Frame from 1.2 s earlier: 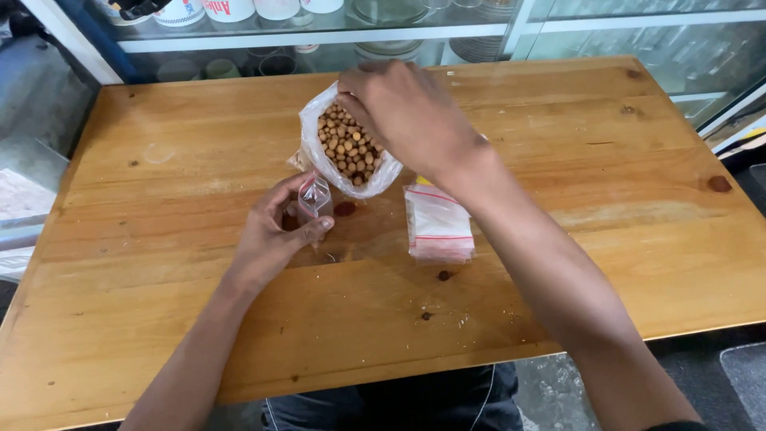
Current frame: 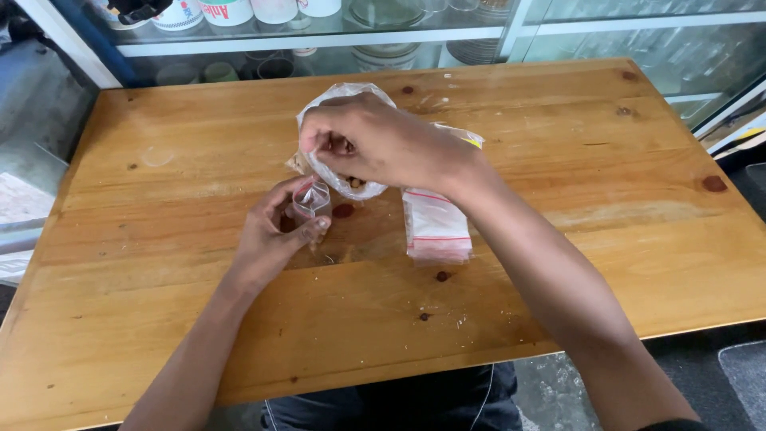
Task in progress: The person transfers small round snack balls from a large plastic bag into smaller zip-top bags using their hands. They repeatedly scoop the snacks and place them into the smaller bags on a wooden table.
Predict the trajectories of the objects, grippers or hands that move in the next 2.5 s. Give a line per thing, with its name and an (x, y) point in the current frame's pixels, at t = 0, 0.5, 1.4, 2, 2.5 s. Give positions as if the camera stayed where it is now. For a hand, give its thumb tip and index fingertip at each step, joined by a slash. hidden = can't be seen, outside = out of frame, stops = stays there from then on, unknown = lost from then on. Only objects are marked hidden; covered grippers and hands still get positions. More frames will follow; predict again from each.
left hand: (328, 224)/(316, 180) (325, 222)/(316, 177) (316, 212)/(307, 174) stops
right hand: (322, 157)/(316, 151) (344, 142)/(339, 145) (341, 156)/(328, 150) (395, 112)/(409, 108) (337, 114)/(331, 119)

